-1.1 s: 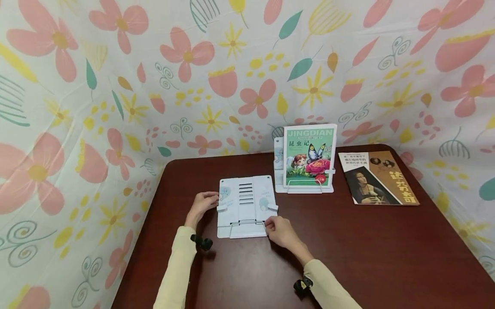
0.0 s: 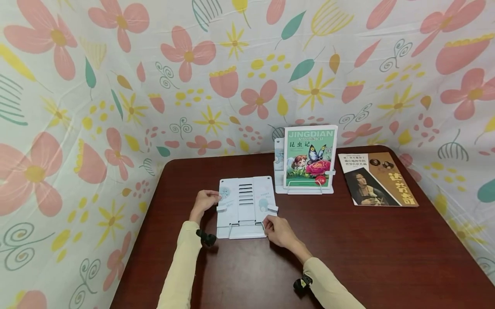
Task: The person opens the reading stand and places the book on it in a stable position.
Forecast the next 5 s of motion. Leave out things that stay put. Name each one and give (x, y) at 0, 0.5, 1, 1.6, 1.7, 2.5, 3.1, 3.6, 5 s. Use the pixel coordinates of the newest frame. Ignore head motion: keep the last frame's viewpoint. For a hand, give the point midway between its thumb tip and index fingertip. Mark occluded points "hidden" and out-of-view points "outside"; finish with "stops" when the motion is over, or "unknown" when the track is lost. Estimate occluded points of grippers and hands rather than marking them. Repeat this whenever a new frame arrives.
white folding reading stand: (247, 207) (247, 207) (246, 207) (247, 207) (246, 207) (246, 202) (245, 202) (245, 205) (243, 220)
left hand: (228, 196) (229, 196) (228, 196) (226, 194) (226, 195) (224, 190) (219, 184) (216, 187) (213, 194)
right hand: (275, 230) (274, 230) (273, 231) (285, 198) (284, 198) (283, 193) (284, 181) (286, 179) (284, 213)

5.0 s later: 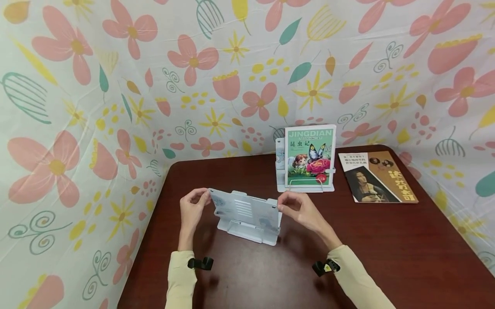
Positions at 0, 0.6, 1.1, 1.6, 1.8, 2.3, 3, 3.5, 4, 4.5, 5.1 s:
left hand: (217, 192) (227, 177) (236, 172) (241, 171) (243, 172) (241, 172) (249, 171) (261, 171) (263, 172) (250, 182) (248, 184)
right hand: (285, 207) (268, 225) (253, 232) (253, 233) (266, 221) (277, 226) (279, 226) (280, 227) (280, 228) (264, 243) (265, 241)

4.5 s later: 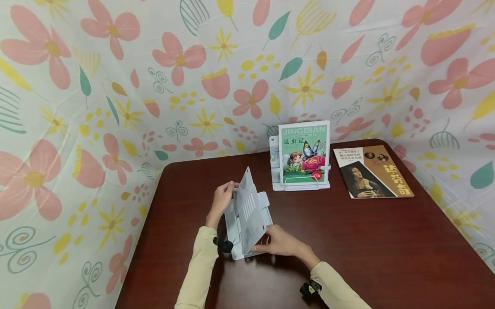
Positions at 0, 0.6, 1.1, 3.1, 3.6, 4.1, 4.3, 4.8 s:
white folding reading stand: (249, 218) (248, 216) (242, 213) (236, 199) stops
brown and white book with portrait cover: (372, 172) (372, 172) (372, 172) (370, 172) (371, 180) (370, 188) (375, 185) (331, 171)
left hand: (244, 183) (242, 184) (228, 190) (358, 200) (351, 196) (347, 194) (340, 193) (300, 184)
right hand: (259, 245) (261, 242) (272, 233) (410, 189) (413, 207) unknown

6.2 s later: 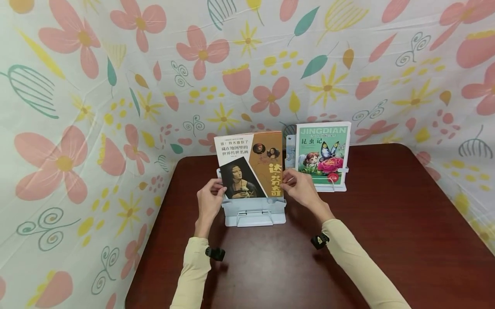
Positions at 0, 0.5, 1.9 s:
brown and white book with portrait cover: (251, 167) (250, 179) (251, 180)
left hand: (233, 184) (233, 196) (236, 208)
right hand: (290, 183) (288, 194) (288, 204)

